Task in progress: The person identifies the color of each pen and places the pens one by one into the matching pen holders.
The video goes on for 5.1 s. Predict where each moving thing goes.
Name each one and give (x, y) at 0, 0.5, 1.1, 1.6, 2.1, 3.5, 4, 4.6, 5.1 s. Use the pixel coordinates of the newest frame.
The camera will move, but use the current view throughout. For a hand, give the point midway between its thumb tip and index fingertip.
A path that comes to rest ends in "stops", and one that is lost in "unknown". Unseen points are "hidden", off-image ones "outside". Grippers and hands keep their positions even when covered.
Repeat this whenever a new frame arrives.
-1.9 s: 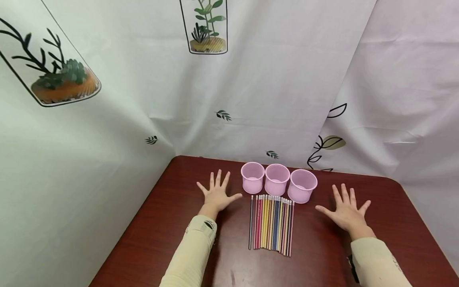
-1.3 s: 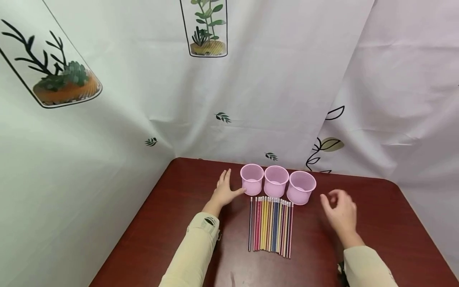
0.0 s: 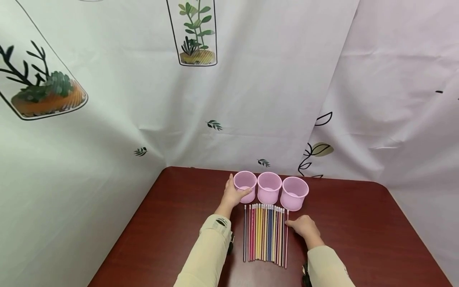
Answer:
red pencil: (287, 238) (288, 239) (291, 238) (292, 235) (291, 228) (298, 187) (301, 176) (307, 169) (308, 170)
right hand: (289, 229) (290, 229) (291, 228) (289, 220) (289, 213) (297, 171) (302, 161) (311, 156) (313, 162)

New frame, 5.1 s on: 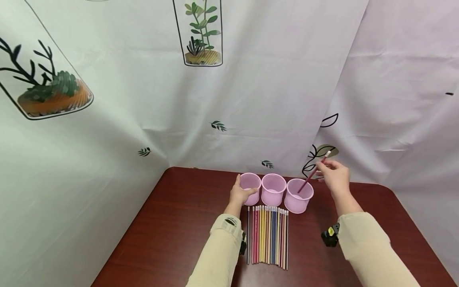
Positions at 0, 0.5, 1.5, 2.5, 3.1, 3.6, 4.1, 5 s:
red pencil: (313, 172) (309, 185) (308, 192) stops
right hand: (318, 164) (316, 178) (319, 188) (296, 202) (281, 224) stops

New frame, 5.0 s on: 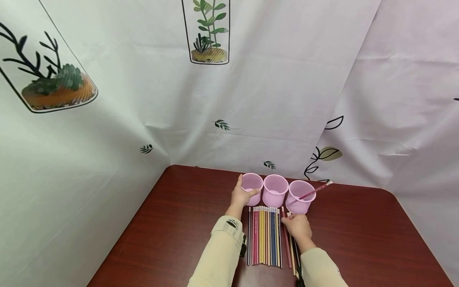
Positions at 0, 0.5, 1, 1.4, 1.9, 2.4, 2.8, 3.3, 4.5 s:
red pencil: (287, 238) (286, 234) (289, 228) (290, 226) (290, 221) (293, 210) (299, 200) (306, 187) (314, 185)
right hand: (284, 225) (285, 221) (289, 214) (288, 211) (289, 202) (292, 192) (300, 183) (310, 172) (322, 179)

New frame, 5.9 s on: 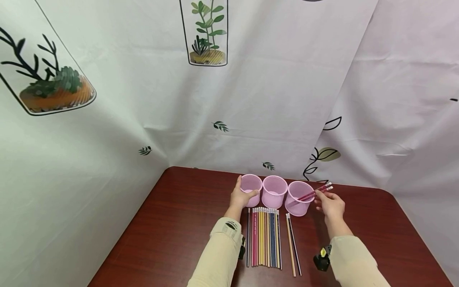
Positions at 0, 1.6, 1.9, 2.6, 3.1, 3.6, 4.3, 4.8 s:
red pencil: (253, 237) (253, 237) (253, 237) (253, 237) (252, 236) (252, 231) (263, 214) (283, 182)
right hand: (319, 194) (307, 195) (305, 196) (303, 196) stops

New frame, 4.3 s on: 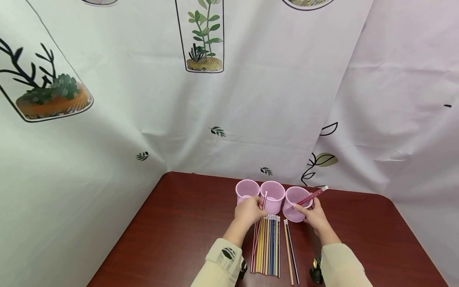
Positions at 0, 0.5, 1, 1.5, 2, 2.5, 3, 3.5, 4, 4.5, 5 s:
red pencil: (260, 219) (280, 187) (294, 190) (294, 195) (302, 198) (313, 200) stops
red pencil: (253, 244) (253, 244) (253, 244) (253, 244) (253, 244) (253, 244) (253, 244) (253, 244) (253, 245) (253, 246) (260, 237)
left hand: (261, 212) (278, 178) (294, 189) (293, 196) (294, 197) (267, 203) (249, 226) (250, 231) (252, 232) (253, 232) (258, 226)

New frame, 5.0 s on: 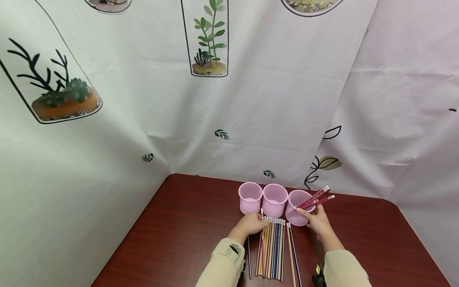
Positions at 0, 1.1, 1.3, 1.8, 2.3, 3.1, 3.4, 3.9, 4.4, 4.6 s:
red pencil: (263, 238) (267, 219) (271, 216) (281, 203) (285, 195) (297, 193) (305, 196) (308, 201) stops
left hand: (261, 228) (269, 209) (272, 206) (281, 197) (285, 188) (298, 190) (306, 198) (302, 202) (270, 224) (260, 230)

